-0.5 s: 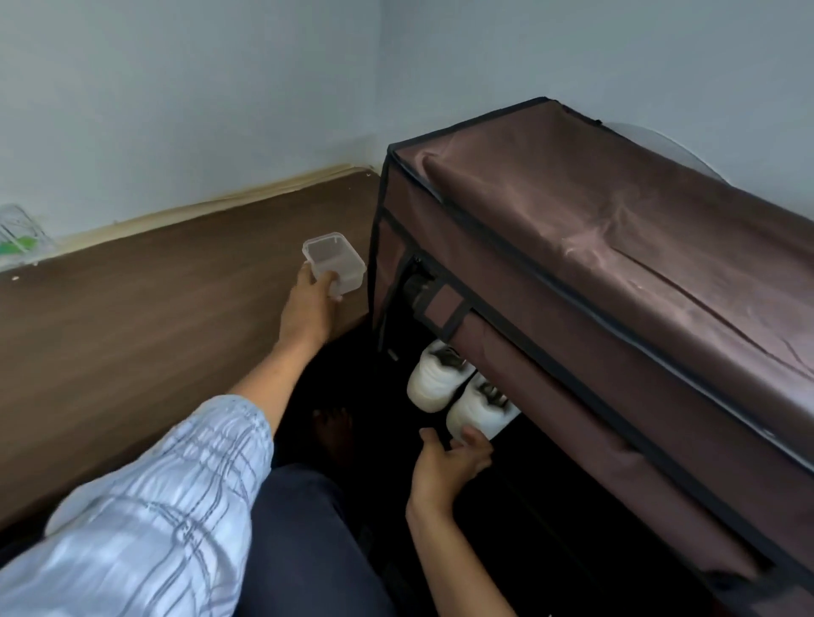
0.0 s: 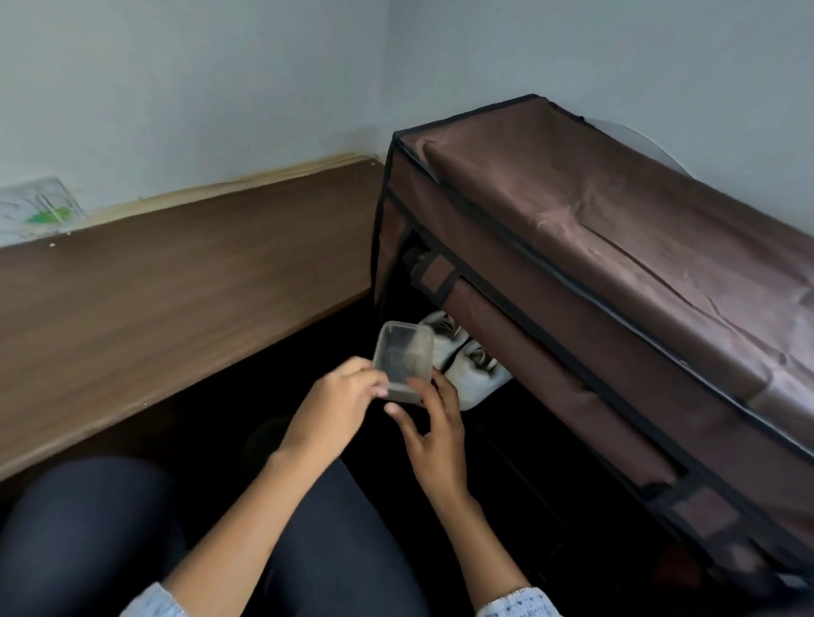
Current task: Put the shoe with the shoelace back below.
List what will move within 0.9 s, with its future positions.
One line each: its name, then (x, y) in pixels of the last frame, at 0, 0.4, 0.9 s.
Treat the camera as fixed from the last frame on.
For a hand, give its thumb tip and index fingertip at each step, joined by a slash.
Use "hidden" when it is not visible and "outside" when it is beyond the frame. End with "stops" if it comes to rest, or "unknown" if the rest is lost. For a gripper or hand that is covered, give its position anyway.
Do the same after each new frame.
small clear plastic container: (403, 360) (537, 451) (550, 439)
left hand: (377, 388)/(385, 385) (408, 422)/(424, 415) (318, 438)/(338, 433)
right hand: (394, 404)/(403, 377) (529, 484)/(529, 487) (512, 479)/(530, 462)

